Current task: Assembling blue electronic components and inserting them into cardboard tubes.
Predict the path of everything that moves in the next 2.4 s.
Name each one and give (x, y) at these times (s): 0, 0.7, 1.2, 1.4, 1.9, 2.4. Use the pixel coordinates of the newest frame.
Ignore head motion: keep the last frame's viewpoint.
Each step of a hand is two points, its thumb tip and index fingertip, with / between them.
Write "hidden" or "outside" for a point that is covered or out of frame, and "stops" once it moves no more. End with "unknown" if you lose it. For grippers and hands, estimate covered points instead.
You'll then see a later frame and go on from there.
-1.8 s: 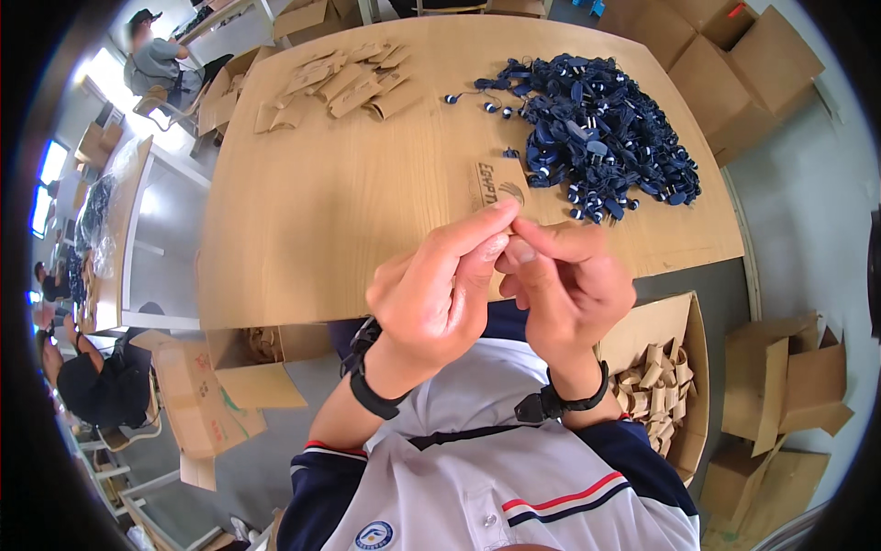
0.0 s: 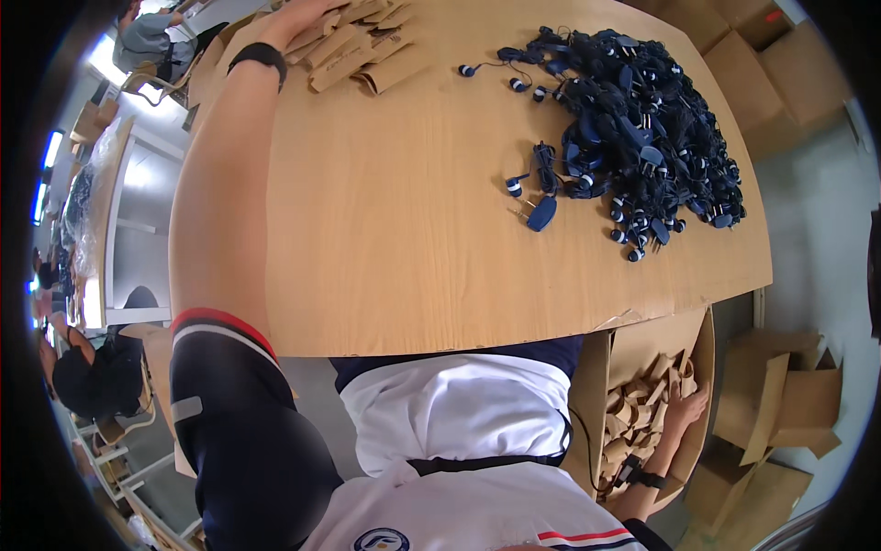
pile of flat cardboard sleeves: (350, 44) (310, 123) (302, 128) stops
blue earphones with coiled cord and two-prong plug: (542, 183) (542, 183) (613, 188) (663, 204) (580, 303) (591, 314)
left hand: (348, 6)/outside (388, 89)/(384, 47) (491, 251)/(520, 139) (615, 250)/(612, 145) (614, 191)/(581, 219) (562, 298)/(551, 260)
right hand: (685, 384)/(710, 380) (633, 302)/(637, 266) (611, 155)/(601, 100) (727, 155)/(741, 91) (573, 284)/(609, 212) (633, 294)/(654, 237)

